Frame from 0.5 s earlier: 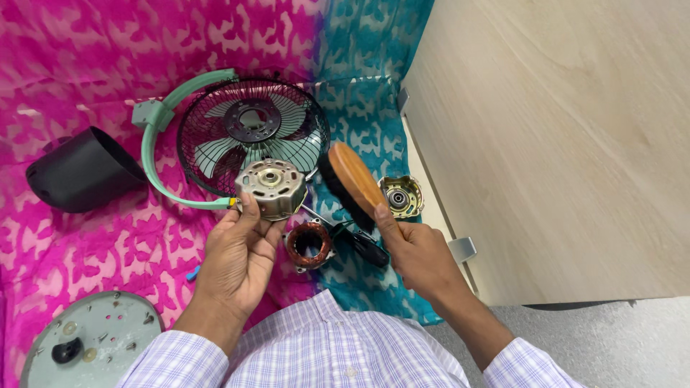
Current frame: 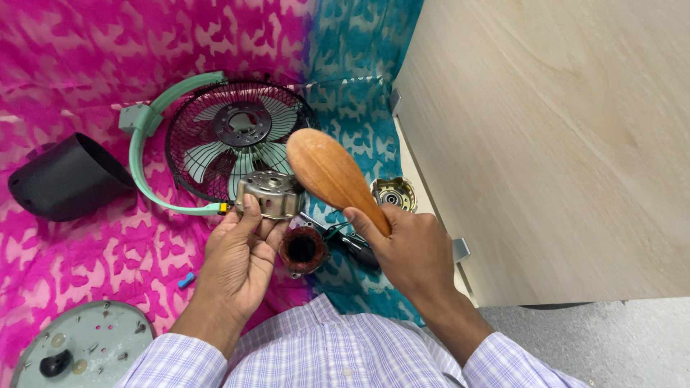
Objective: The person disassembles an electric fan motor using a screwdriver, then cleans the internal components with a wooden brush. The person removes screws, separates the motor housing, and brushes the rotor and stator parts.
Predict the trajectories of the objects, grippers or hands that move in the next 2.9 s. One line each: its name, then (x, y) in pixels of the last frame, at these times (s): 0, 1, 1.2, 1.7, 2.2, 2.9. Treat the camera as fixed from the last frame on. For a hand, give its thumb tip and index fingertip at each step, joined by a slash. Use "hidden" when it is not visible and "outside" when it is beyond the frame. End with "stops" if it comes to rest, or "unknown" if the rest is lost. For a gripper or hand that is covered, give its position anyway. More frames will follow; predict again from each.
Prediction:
wooden brush with black bristles: (336, 181) (347, 163) (309, 187) (325, 193) (348, 181) (332, 208)
metal motor housing cover: (268, 195) (266, 182) (282, 205) (290, 211) (288, 206) (273, 212)
left hand: (247, 194)/(263, 188) (234, 196)/(252, 184) (255, 197)/(279, 195) (262, 207)/(284, 204) (257, 212)/(279, 204) (258, 232)/(261, 206)
right hand: (348, 215)/(375, 241) (372, 192)/(385, 247) (338, 213)/(367, 258) (354, 227)/(383, 270) (376, 217)/(393, 268) (363, 216)/(376, 268)

